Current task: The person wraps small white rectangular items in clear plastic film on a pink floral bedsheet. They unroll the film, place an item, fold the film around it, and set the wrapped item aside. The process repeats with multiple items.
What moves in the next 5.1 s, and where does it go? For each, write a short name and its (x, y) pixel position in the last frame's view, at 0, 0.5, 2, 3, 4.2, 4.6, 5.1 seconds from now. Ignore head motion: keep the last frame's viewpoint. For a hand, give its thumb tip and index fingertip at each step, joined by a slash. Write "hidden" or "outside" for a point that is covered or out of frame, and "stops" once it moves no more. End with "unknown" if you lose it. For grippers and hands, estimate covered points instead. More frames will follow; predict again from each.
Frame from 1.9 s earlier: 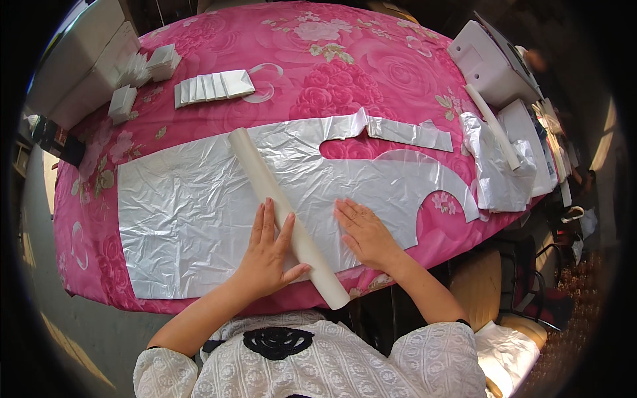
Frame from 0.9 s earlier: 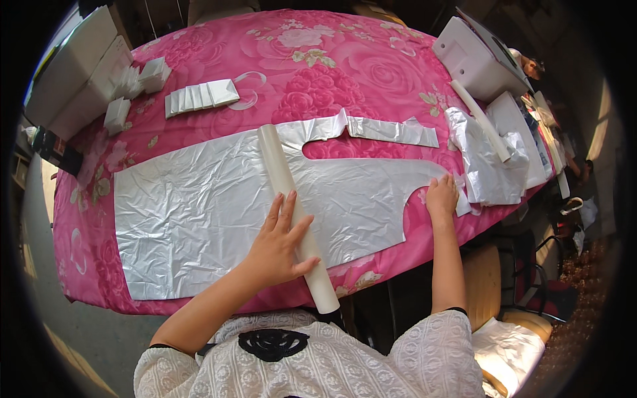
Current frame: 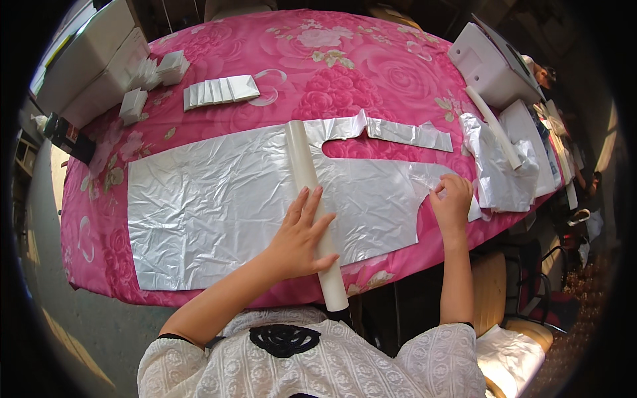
thin translucent plastic apron: (284, 199) (261, 204) (261, 206) (255, 206) (258, 196) (234, 193) (212, 208)
left hand: (333, 254)/(331, 216) (273, 254)/(275, 248) (211, 254)/(214, 245) (303, 240)/(298, 206) (304, 240)/(295, 208) (308, 237)/(300, 207) (290, 237)/(287, 201)
right hand: (437, 188)/(442, 190) (292, 302)/(278, 267) (439, 208)/(441, 209) (327, 298)/(348, 296) (468, 78)/(459, 68) (134, 194)/(132, 188) (229, 181)/(204, 165)

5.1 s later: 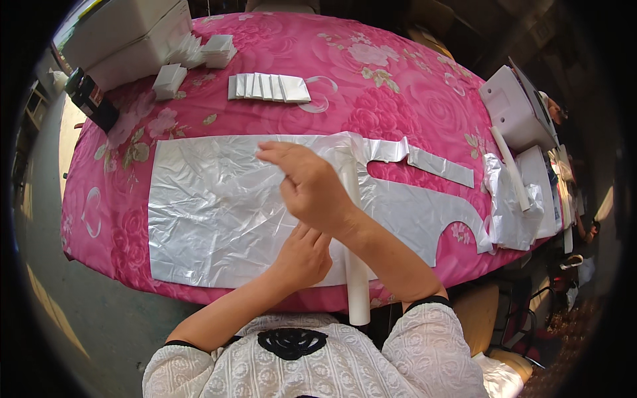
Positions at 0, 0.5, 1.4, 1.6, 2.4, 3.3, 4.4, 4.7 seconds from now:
white plastic pipe: (354, 231) (354, 231) (297, 232) (219, 241) (167, 216) (227, 199) (253, 217) (243, 260)
thin translucent plastic apron: (259, 207) (263, 202) (242, 214) (199, 229) (167, 204) (230, 180) (256, 208) (249, 248)
left hand: (326, 247)/(331, 213) (311, 235)/(296, 195) (216, 246)/(199, 210) (174, 275)/(162, 243) (189, 307)/(197, 282) (227, 301)/(251, 267) (229, 268)/(248, 275) (224, 315)/(232, 312)
right hand: (287, 184)/(263, 163) (385, 143)/(392, 119) (271, 309)/(250, 287) (213, 317)/(197, 303) (164, 228)/(171, 204) (238, 260)/(225, 230) (258, 289)/(258, 266) (307, 207)/(302, 201)

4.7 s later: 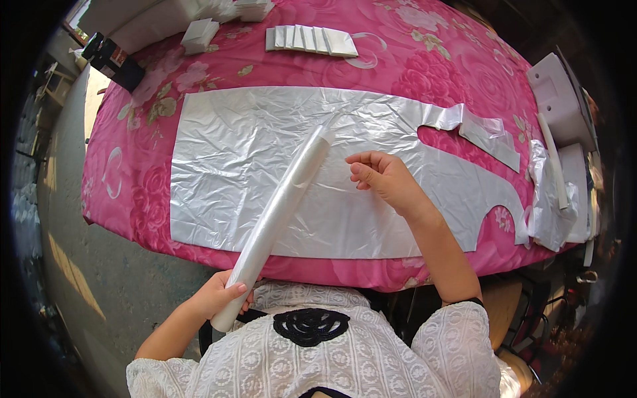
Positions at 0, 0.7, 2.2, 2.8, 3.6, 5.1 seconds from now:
white plastic pipe: (273, 224) (271, 232) (333, 208) (362, 201) (353, 117) (353, 117)
thin translucent plastic apron: (281, 211) (283, 212) (333, 170) (334, 178) (333, 191) (337, 183)
left hand: (247, 284)/(256, 280) (238, 290)/(257, 284) (330, 293)/(341, 245) (323, 284)/(339, 242) (304, 285)/(317, 275) (333, 226)/(333, 186)
right hand: (349, 168)/(343, 162) (335, 136)/(334, 140) (346, 202)/(338, 175) (382, 213)/(373, 184) (352, 231)/(326, 212) (348, 199)/(345, 167)

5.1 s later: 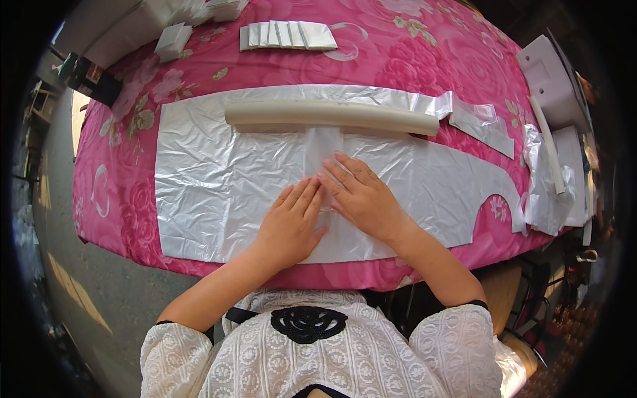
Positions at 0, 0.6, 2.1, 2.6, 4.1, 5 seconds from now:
thin translucent plastic apron: (322, 184) (326, 193) (316, 198) (275, 283) (327, 33) (327, 33)
left hand: (322, 229)/(319, 187) (309, 235)/(314, 227) (344, 227)/(326, 170) (273, 301)/(284, 263) (299, 268)/(314, 249) (299, 275)/(312, 260)
right hand: (335, 200)/(329, 167) (348, 202)/(333, 190) (343, 216)/(351, 206) (318, 270)/(312, 249) unknown

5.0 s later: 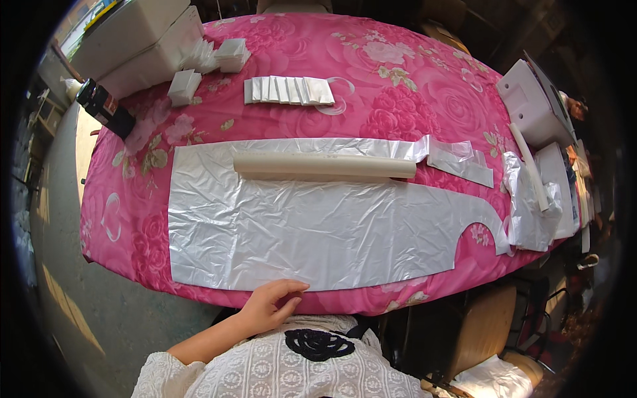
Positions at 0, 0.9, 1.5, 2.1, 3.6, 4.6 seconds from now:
white plastic pipe: (326, 164) (326, 164) (326, 164) (326, 164) (326, 164) (356, 216)
left hand: (297, 302)/(308, 289) (297, 308)/(305, 296) (299, 308)/(308, 296) (301, 309)/(310, 297) (306, 316)/(314, 304) (354, 259)/(353, 216)

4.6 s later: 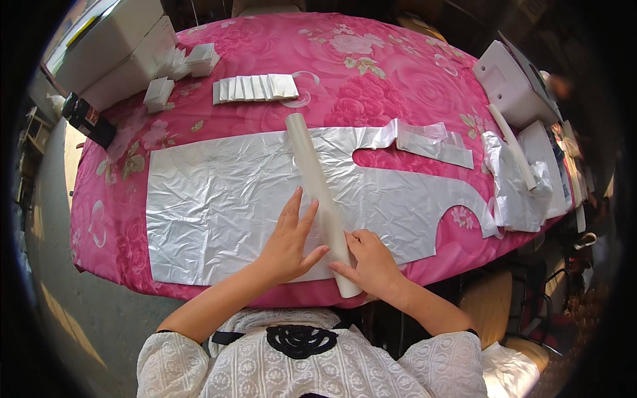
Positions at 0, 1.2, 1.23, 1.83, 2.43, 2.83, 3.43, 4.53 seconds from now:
white plastic pipe: (322, 204) (336, 216) (336, 216) (341, 221) (346, 219) (346, 219) (346, 219) (338, 220)
thin translucent plastic apron: (304, 199) (309, 204) (309, 204) (277, 205) (276, 205) (276, 204) (257, 201) (254, 210)
left hand: (324, 249)/(318, 204) (337, 257)/(340, 247) (327, 256)/(330, 251) (206, 220)/(208, 193) (331, 245)/(327, 207) (329, 246)/(325, 208) (235, 222)/(255, 172) (133, 240)/(130, 232)
right hand: (335, 262)/(346, 231) (344, 286)/(343, 269) (332, 300)/(330, 281) (347, 304)/(363, 298) (345, 213)/(347, 216) (398, 121)/(392, 116) (235, 236)/(232, 172) (337, 264)/(331, 222)

